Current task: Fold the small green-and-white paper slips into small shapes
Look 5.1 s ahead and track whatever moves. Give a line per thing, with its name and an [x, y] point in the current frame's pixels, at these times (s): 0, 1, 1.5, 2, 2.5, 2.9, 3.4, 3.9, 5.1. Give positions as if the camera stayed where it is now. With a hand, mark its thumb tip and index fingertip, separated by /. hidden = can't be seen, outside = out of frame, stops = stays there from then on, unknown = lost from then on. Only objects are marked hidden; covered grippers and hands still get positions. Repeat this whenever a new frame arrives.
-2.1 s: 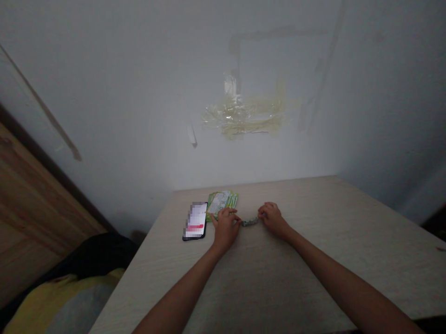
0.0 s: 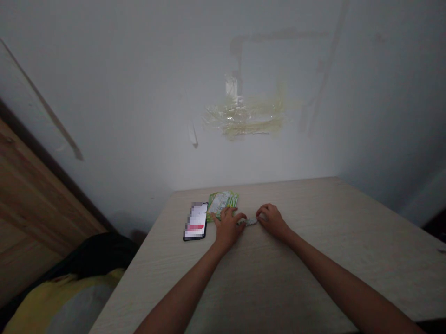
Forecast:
right hand: [260, 217]/[257, 215] [255, 220]/[251, 218] [257, 219]/[253, 218] [255, 223]/[251, 222] [255, 223]/[250, 223] [254, 224]/[250, 222] [254, 223]/[250, 220] stops

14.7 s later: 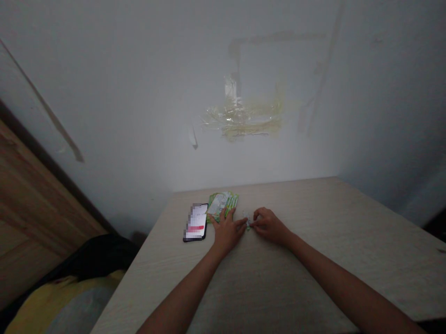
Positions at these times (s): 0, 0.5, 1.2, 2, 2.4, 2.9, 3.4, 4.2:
right hand: [255, 227]/[250, 227] [255, 227]/[251, 227] [254, 222]/[250, 219] [254, 219]/[250, 217] [256, 220]/[252, 219] [253, 217]/[249, 213] [254, 220]/[252, 214] [254, 221]/[254, 213]

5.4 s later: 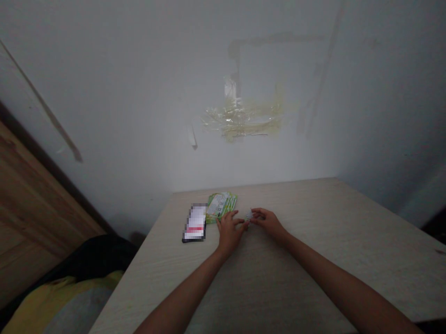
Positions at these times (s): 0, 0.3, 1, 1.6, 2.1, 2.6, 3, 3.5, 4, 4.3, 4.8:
right hand: [251, 220]/[250, 212] [250, 222]/[249, 219] [250, 223]/[250, 224] [250, 225]/[248, 225] [251, 225]/[248, 225] [251, 225]/[249, 225] [252, 226]/[249, 226] [252, 223]/[248, 222] [253, 218]/[251, 216] [254, 221]/[251, 217] [259, 221]/[257, 220]

